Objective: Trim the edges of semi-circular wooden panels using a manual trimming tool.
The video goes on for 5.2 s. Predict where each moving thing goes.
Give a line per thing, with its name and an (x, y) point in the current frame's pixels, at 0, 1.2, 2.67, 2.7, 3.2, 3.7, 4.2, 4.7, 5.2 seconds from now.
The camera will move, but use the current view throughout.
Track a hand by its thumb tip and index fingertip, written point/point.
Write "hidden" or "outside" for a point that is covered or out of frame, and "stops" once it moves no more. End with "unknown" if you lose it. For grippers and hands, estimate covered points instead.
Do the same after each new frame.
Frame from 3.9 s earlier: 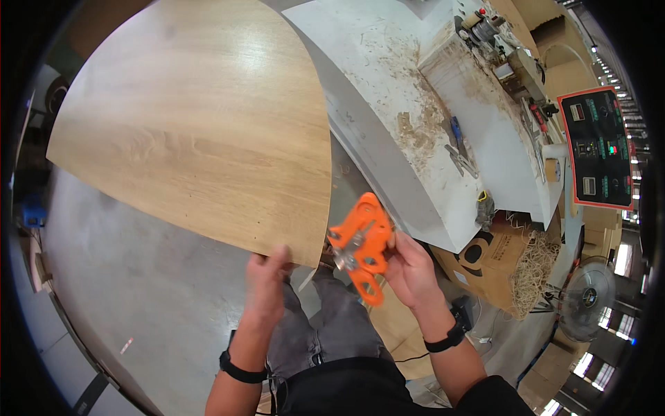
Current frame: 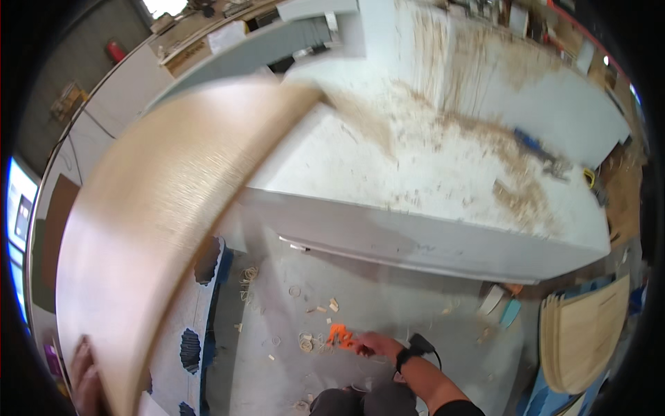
orange edge trimming tool: (342, 337) hidden outside outside hidden hidden hidden hidden hidden

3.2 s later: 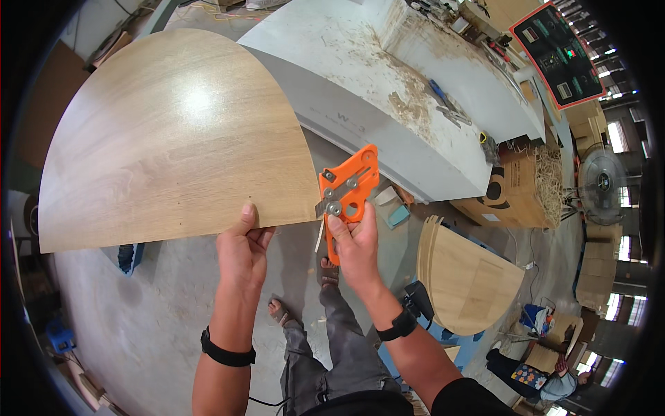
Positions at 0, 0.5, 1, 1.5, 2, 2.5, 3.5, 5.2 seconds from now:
semi-circular wooden panel: (177, 140) (175, 149) (163, 157) (146, 171) (146, 171) (171, 184) (182, 181) (187, 189)
orange edge trimming tool: (346, 194) (346, 232) (341, 309) (360, 327) (356, 276) (329, 260) (328, 257) (334, 245)
left hand: (248, 203)/(251, 197) (241, 218)/(242, 208) (235, 240)/(240, 231) (333, 354)/(330, 338) (299, 282)/(313, 272) (266, 259)/(278, 249) (288, 237)/(298, 236) (277, 248)/(284, 237)
right hand: (334, 217)/(343, 205) (328, 258)/(345, 239) (332, 336)/(342, 321) (397, 314)/(368, 308) (369, 265)/(360, 268) (335, 266)/(329, 253) (332, 265)/(336, 248) (334, 255)/(336, 238)

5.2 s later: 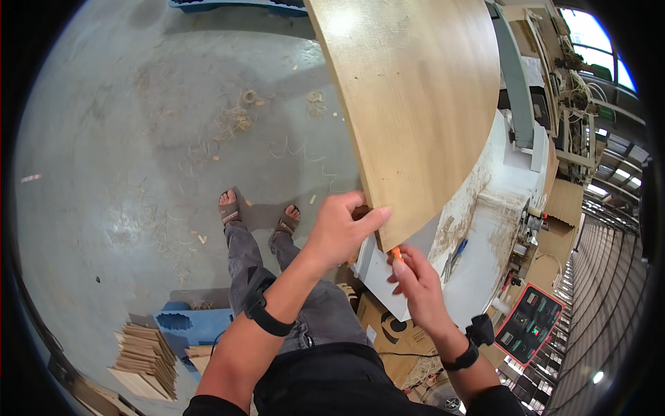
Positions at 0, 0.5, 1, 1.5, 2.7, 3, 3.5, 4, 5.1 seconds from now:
semi-circular wooden panel: (416, 94) (410, 96) (418, 54) outside outside outside outside stops
orange edge trimming tool: (397, 256) (410, 274) (428, 265) (525, 217) (512, 91) (515, 74) (513, 62) stops
left hand: (387, 211)/(385, 208) (369, 252)/(385, 239) (374, 235)/(371, 233) (156, 222)/(161, 225) (380, 43)/(400, 20) (352, 40)/(362, 27) (320, 39)/(328, 30) (317, 41)/(328, 32) (315, 42)/(326, 33)
right hand: (399, 264)/(394, 251) (427, 291)/(415, 277) (443, 286)/(431, 271) (538, 250)/(511, 198) (511, 85)/(509, 80) (511, 74)/(510, 70) (511, 64)/(510, 59) stops

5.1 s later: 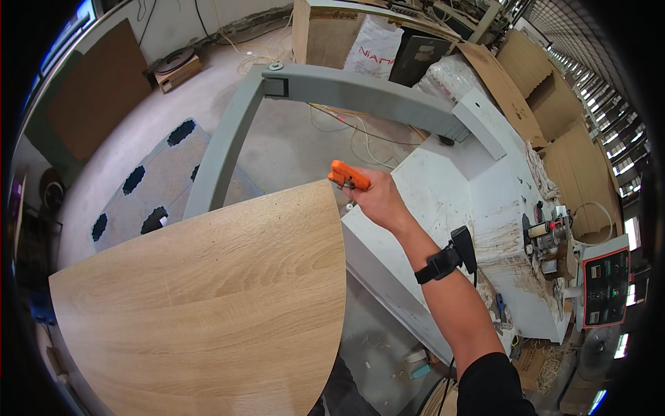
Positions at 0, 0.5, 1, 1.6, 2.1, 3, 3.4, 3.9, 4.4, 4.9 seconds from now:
semi-circular wooden panel: (213, 312) (215, 311) (179, 322) (213, 350) outside outside outside outside (203, 357) (200, 341)
orange edge trimming tool: (348, 177) (347, 188) (279, 251) (330, 407) outside outside outside outside (451, 394) (309, 246)
left hand: outside outside (280, 400)/(255, 372) outside outside outside outside outside outside outside
right hand: (347, 190)/(340, 174) (359, 190)/(338, 178) (295, 251)/(271, 242) (343, 405)/(324, 401) outside outside outside outside/(487, 415) (449, 397)/(444, 384) (308, 255)/(293, 251)

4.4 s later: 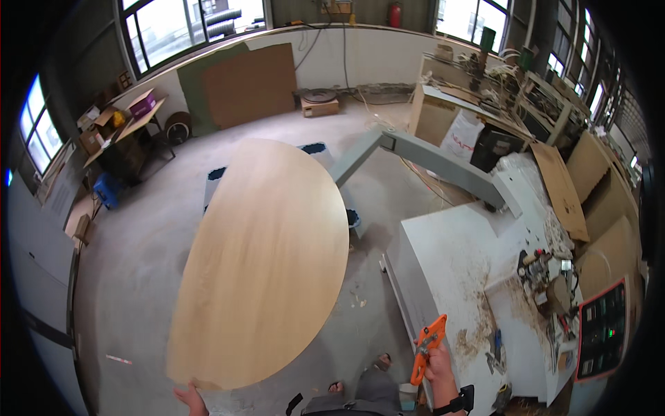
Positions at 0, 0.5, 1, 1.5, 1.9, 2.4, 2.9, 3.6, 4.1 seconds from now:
semi-circular wooden panel: (265, 265) (267, 261) (249, 234) (218, 120) (269, 239) (297, 250) (316, 241) (301, 277) (289, 272)
orange edge trimming tool: (428, 345) (383, 201) (380, 173) (468, 111) (454, 230) (451, 308) (440, 373) outside outside
left hand: (192, 378)/(182, 378) (174, 343)/(182, 343) (147, 294)/(155, 294) (117, 202)/(125, 194) (253, 278)/(262, 273) (275, 330)/(280, 320) (304, 264)/(301, 243) (272, 294)/(272, 273) (291, 365)/(291, 358)
right hand: (425, 347)/(426, 331) (380, 205)/(374, 202) (381, 167)/(376, 166) (467, 101)/(454, 98) (434, 233)/(427, 219) (394, 317)/(390, 307) (439, 366)/(435, 361) outside outside

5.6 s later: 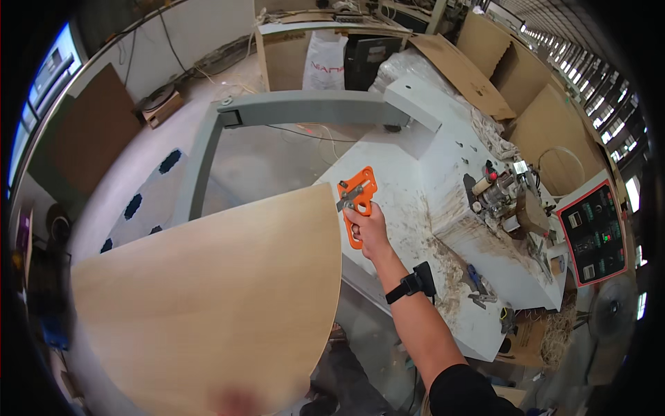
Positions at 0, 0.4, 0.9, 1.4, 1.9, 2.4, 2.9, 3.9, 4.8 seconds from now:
semi-circular wooden panel: (223, 307) (230, 297) (232, 295) (230, 298) (170, 290) (197, 310) (200, 354) (259, 387) (221, 398)
orange edge trimming tool: (356, 200) (354, 184) (347, 179) (345, 190) (263, 227) (228, 247) (266, 321) outside (433, 409)
left hand: outside/(261, 397) outside/(259, 404) outside/(257, 408) outside/(261, 400) (256, 309)/(230, 285) outside outside outside/(295, 407) outside
right hand: (347, 210)/(356, 208) (346, 194)/(353, 191) (341, 189)/(347, 186) (337, 200)/(344, 197) (254, 238)/(265, 231) (225, 259)/(231, 255) (262, 336)/(268, 324) outside (436, 413)/(426, 412)

